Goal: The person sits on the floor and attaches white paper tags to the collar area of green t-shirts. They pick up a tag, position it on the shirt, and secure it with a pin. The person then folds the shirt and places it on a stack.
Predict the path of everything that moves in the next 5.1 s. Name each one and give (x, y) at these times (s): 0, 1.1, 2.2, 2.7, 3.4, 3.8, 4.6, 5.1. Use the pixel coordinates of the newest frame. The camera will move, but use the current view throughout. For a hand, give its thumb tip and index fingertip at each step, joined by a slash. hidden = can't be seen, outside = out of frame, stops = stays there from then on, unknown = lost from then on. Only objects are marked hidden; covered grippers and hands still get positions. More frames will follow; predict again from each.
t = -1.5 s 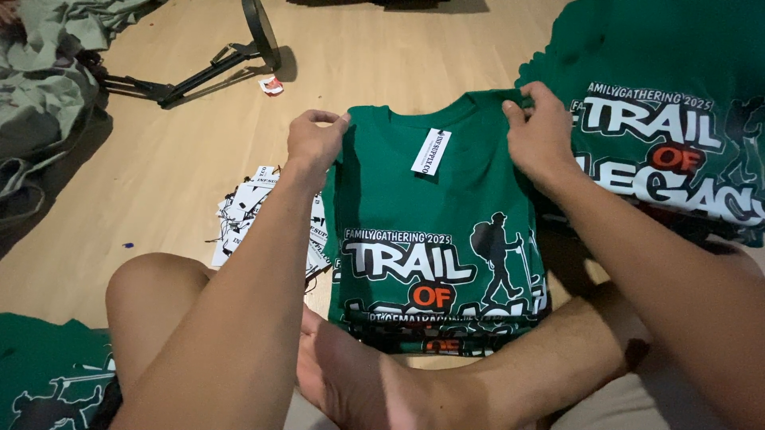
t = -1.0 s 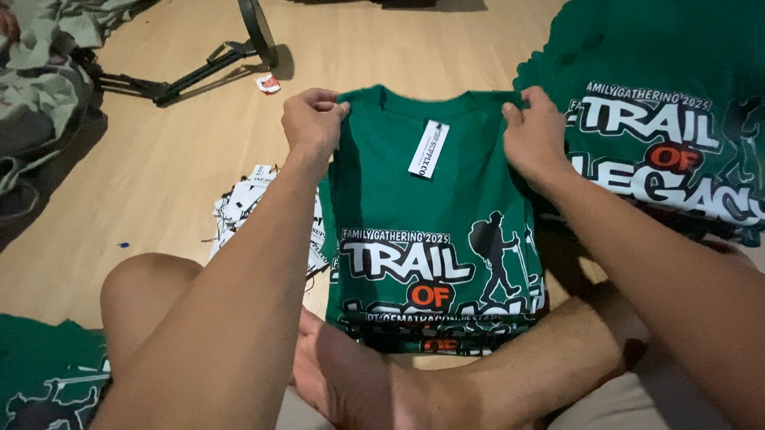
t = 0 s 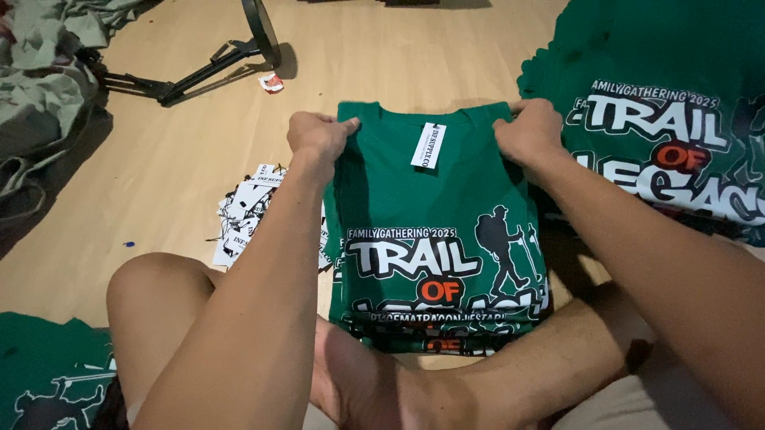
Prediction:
left hand: (353, 121)/(340, 125) (360, 117)/(350, 123) (343, 159)/(340, 164) (354, 163)/(338, 172) (359, 129)/(336, 144) (357, 117)/(340, 122) (367, 98)/(347, 91) (380, 141)/(364, 135)
right hand: (498, 118)/(508, 109) (512, 101)/(532, 102) (503, 138)/(508, 139) (506, 140)/(515, 141) (502, 128)/(521, 103) (521, 136)/(514, 110) (502, 133)/(525, 107) (501, 145)/(510, 160)

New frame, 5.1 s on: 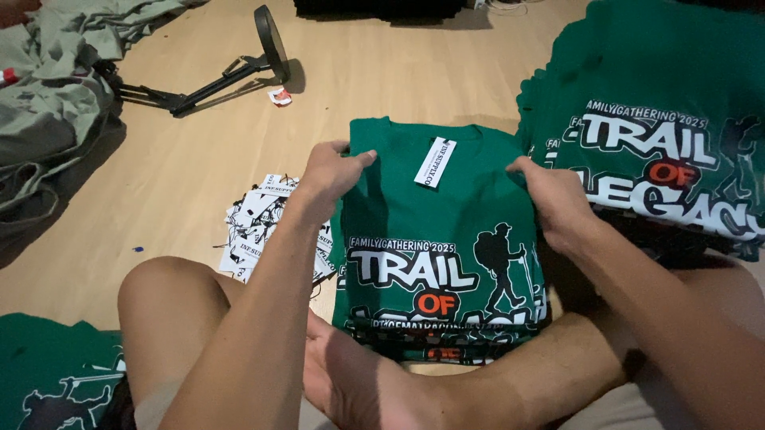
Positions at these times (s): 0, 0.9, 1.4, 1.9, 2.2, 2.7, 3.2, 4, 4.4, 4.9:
folded green printed t-shirt with tag: (440, 225) (435, 223) (435, 216) (343, 214) (163, 276) outside outside outside outside outside
left hand: (385, 154)/(370, 148) (376, 124)/(370, 131) (371, 110)/(380, 119) (210, 132)/(218, 124) outside outside outside outside outside outside
right hand: (500, 160)/(509, 175) (521, 208)/(521, 213) (516, 202)/(523, 197) (398, 168)/(404, 178) (207, 210)/(216, 201) (28, 300)/(56, 287) outside (4, 383)/(41, 363) outside outside

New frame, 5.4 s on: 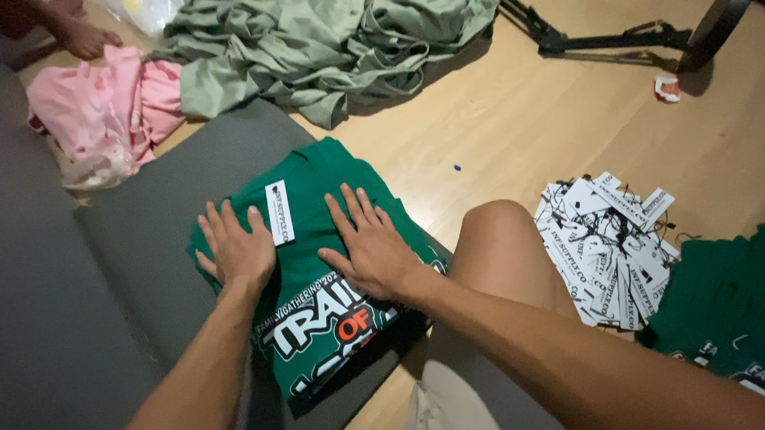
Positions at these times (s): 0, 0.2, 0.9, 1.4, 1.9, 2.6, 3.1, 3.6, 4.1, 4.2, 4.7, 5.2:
white paper tag with string and pin: hidden hidden hidden hidden hidden hidden hidden hidden hidden hidden (649, 210) outside
left hand: (248, 209)/(225, 205) (249, 209)/(227, 206) (208, 199)/(194, 198) (224, 206)/(215, 196) (249, 161)/(223, 151) (570, 216)/(575, 210) (579, 200)/(577, 198) (592, 205)/(595, 187) (597, 187)/(600, 189) (610, 185)/(613, 186) (639, 193)/(641, 193) outside
right hand: (318, 248)/(326, 197) (321, 252)/(327, 198) (328, 247)/(339, 197) (312, 242)/(328, 191) (343, 205)/(348, 184) (592, 213)/(583, 194) (586, 213)/(578, 200) (612, 195)/(619, 180) (631, 207)/(623, 185) (629, 220)/(620, 185) (672, 201)/(646, 200) outside

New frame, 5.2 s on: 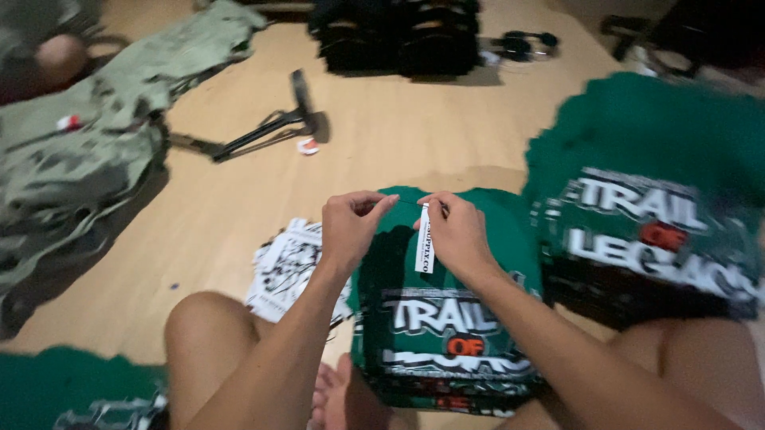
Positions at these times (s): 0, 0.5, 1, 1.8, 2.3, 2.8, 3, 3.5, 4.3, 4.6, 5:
white paper tag with string and pin: (424, 239) (498, 268) (532, 235) hidden hidden (534, 245) (533, 247) hidden hidden hidden hidden
left hand: (391, 198)/(390, 201) (453, 212)/(446, 218) (457, 192)/(457, 202) (462, 183)/(461, 188) (453, 179)/(449, 171) (449, 185)/(448, 171) (452, 190)/(450, 173) (456, 195)/(453, 176) (444, 182)/(420, 158) (454, 167)/(443, 151) (456, 177)/(461, 171)
right hand: (434, 201)/(419, 202) (508, 234)/(507, 229) (460, 186)/(462, 172) (467, 194)/(467, 193) (465, 200)/(467, 198) (462, 203)/(468, 184) (470, 202)/(471, 192) (513, 211)/(507, 202) (452, 192)/(453, 182) (465, 185)/(464, 183) (478, 172)/(477, 167)

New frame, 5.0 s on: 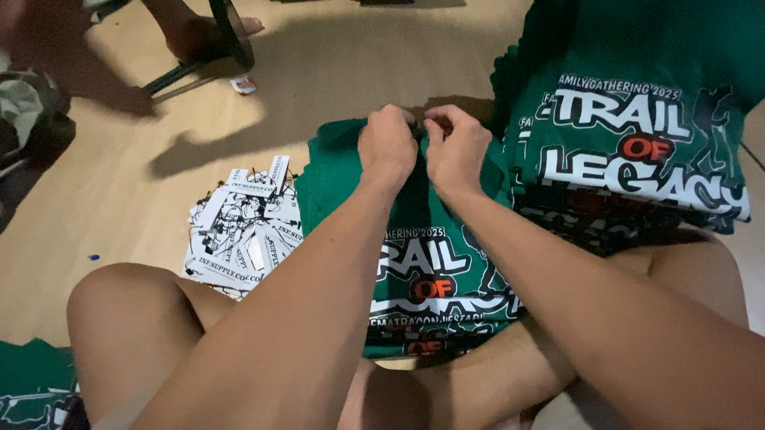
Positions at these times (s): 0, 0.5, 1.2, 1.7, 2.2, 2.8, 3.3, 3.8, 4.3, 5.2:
left hand: (409, 132)/(414, 126) (407, 129)/(412, 131) (403, 132)/(411, 133) (406, 128)/(411, 132) (406, 127)/(413, 131) (406, 130)/(413, 130) (408, 127)/(413, 129) (405, 129)/(416, 134) (404, 132)/(412, 114) (405, 136)/(408, 112)
right hand: (430, 124)/(428, 118) (432, 121)/(430, 119) (426, 124)/(425, 125) (425, 128)/(426, 127) (425, 128)/(426, 127) stops

